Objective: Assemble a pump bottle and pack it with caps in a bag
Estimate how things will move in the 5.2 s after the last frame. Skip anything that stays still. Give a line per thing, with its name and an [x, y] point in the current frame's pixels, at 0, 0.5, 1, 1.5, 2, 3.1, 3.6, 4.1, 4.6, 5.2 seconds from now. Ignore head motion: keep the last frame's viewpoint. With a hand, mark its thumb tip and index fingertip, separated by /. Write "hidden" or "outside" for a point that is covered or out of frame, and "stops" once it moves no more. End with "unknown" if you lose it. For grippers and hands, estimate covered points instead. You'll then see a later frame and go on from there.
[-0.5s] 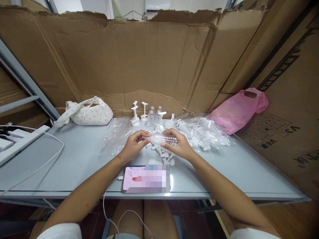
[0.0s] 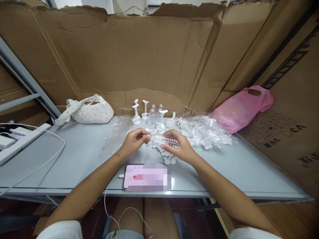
clear ribbed bottle: [164, 141] [164, 140] [166, 140] [165, 142] [165, 142] [160, 142] [160, 142] [162, 143] [158, 141] [157, 140]
left hand: [151, 137]/[150, 136] [152, 137]/[150, 137] [151, 142]/[152, 137] [152, 142]/[146, 149] [153, 145]/[151, 142] [150, 144]/[152, 138] [149, 142]/[150, 137] [147, 140]/[145, 140] [148, 141]/[149, 136] [149, 140]/[149, 136]
right hand: [160, 145]/[165, 139] [162, 147]/[161, 138] [163, 145]/[166, 136] [164, 150]/[164, 139] [163, 149]/[164, 138] [159, 149]/[158, 139] [159, 148]/[157, 140] [158, 151]/[160, 137] [160, 146]/[156, 139] [164, 144]/[155, 142]

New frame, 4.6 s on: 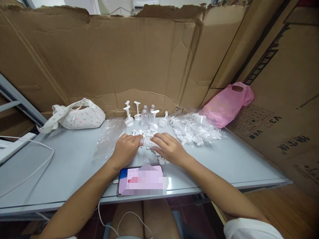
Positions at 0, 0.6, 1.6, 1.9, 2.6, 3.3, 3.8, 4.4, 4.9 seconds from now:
clear ribbed bottle: [151, 142] [150, 142] [153, 144] [153, 143] [163, 141] [171, 129] [163, 134] [157, 143] [157, 148]
white pump plunger: [154, 120] [154, 120] [154, 120] [154, 120] [154, 120] [154, 120] [140, 111] [131, 131] [130, 136]
left hand: [141, 142]/[142, 138] [142, 142]/[143, 138] [141, 141]/[144, 138] [139, 139]/[143, 137] [153, 148]/[152, 146] [157, 126]/[158, 122] [148, 116]/[147, 108] [148, 136]/[146, 131] [147, 143]/[146, 140]
right hand: [153, 147]/[149, 141] [157, 144]/[148, 143] [152, 153]/[149, 156] [157, 148]/[148, 148] [154, 153]/[153, 137] [160, 138]/[163, 128] [158, 141]/[160, 132] [153, 148]/[154, 134] [151, 155]/[155, 153]

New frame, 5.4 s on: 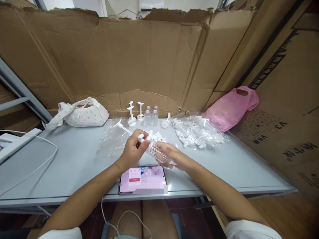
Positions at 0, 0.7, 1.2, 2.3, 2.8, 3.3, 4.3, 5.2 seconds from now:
clear ribbed bottle: [159, 153] [125, 159] [134, 157] [146, 132] [143, 135] [154, 123] [158, 143] [147, 179]
white pointed nozzle cap: hidden [100, 175] [120, 167] [132, 127] [129, 130] [138, 119] [140, 154] [138, 200]
white pump plunger: [132, 134] [151, 141] [157, 138] [164, 140] [161, 142] [173, 129] [177, 133] [162, 145]
clear plastic bag: hidden hidden hidden [114, 139] [110, 137] [109, 149] [107, 184] [135, 185]
left hand: [149, 141]/[148, 139] [144, 132]/[159, 136] [148, 146]/[154, 139] [109, 157]/[112, 147] [92, 152]/[97, 147] unknown
right hand: [163, 143]/[156, 154] [160, 140]/[155, 135] [168, 132]/[165, 128] [174, 145]/[163, 138] [170, 147]/[160, 140] [183, 132]/[171, 129] [182, 126]/[175, 131] [186, 150]/[170, 126]

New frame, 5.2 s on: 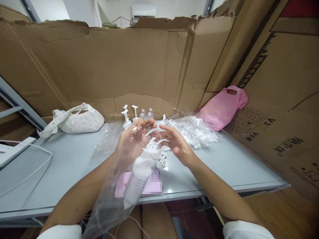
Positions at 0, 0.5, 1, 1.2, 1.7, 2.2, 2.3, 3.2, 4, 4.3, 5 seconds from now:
clear ribbed bottle: [137, 183] [161, 163] [177, 146] [176, 147] [174, 149] [171, 149] [171, 149] [166, 159] [166, 161] [167, 158] [174, 145]
white pointed nozzle cap: [127, 204] [157, 183] [177, 168] [177, 168] hidden hidden hidden hidden hidden hidden hidden
white pump plunger: [152, 147] [164, 139] [177, 124] [174, 126] [168, 128] [163, 131] [163, 131] [149, 145] [151, 147] [152, 144] [163, 130]
clear plastic bag: [125, 189] [159, 147] [172, 132] [170, 133] [164, 137] [159, 138] [159, 138] [153, 151] [155, 153] [156, 149] [163, 140]
handful of white caps: hidden hidden hidden hidden [138, 139] [138, 141] [139, 142] [129, 131] [133, 130] [170, 174] [170, 163]
left hand: [145, 125]/[139, 132] [145, 111]/[146, 108] [133, 152]/[132, 148] [138, 154]/[137, 144] [142, 150]/[139, 145] [139, 150]/[142, 145] [139, 150]/[143, 145] [135, 133]/[134, 135] [141, 134]/[141, 131] [135, 128]/[136, 125] [155, 161]/[156, 158]
right hand: [175, 151]/[161, 129] [173, 146]/[158, 140] [189, 125]/[170, 128] [186, 126]/[168, 129] [179, 128]/[166, 132] [170, 130]/[163, 134] [170, 130]/[163, 134] [155, 151]/[156, 148] [156, 151]/[155, 147] [155, 147]/[156, 145] [166, 130]/[168, 133]

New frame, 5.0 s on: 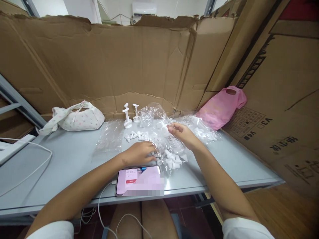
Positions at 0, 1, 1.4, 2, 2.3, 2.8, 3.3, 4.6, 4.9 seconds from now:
clear ribbed bottle: [175, 143] [178, 142] [174, 149] [166, 154] [155, 174] [156, 177] [157, 179] [153, 188] [158, 180]
white pointed nozzle cap: hidden hidden hidden hidden hidden [160, 201] [161, 201] [162, 219] [166, 206]
white pump plunger: [164, 128] [167, 127] [161, 136] [159, 136] [149, 152] [151, 155] [153, 158] [145, 166] [150, 159]
clear plastic bag: [164, 138] [167, 137] [162, 142] [159, 146] [151, 165] [152, 169] [152, 170] [151, 187] [154, 174]
handful of white caps: [171, 161] [175, 157] [175, 166] [166, 171] [146, 189] [146, 194] [146, 195] [144, 212] [150, 201]
small white cap: [156, 156] [155, 150] [138, 116] hidden hidden hidden hidden hidden hidden
left hand: [156, 158]/[157, 155] [154, 150]/[157, 149] [136, 118]/[139, 116] [138, 124]/[133, 116] [138, 129]/[137, 119] [141, 132]/[142, 129] [135, 136]/[138, 137] [148, 147]/[147, 151] [139, 142]/[139, 145]
right hand: [167, 128]/[169, 131] [170, 126]/[172, 129] [163, 139]/[163, 136] [159, 141]/[162, 139] [157, 144]/[156, 148] [160, 132]/[160, 134] [165, 133]/[163, 134] [148, 147]/[151, 146] [155, 139]/[157, 142]

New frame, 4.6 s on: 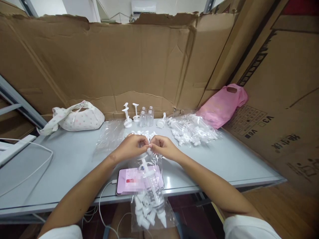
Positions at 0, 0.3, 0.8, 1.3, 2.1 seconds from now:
clear ribbed bottle: [153, 187] [157, 178] [163, 160] [156, 159] [189, 125]
white pointed nozzle cap: [162, 218] [166, 204] [167, 182] hidden hidden
white pump plunger: [145, 165] [150, 158] [159, 142] [152, 141] [181, 109]
clear plastic bag: [151, 186] [154, 173] [158, 152] [154, 151] [186, 116]
handful of white caps: [145, 211] [150, 200] [156, 177] [151, 173] [186, 136]
left hand: [148, 146]/[147, 150] [139, 141]/[139, 144] [133, 132]/[134, 131] [141, 135]/[139, 142] [134, 132]/[133, 129]
right hand: [148, 146]/[151, 145] [155, 139]/[157, 141] [169, 125]/[171, 128] [167, 128]/[162, 124] [183, 119]/[186, 116]

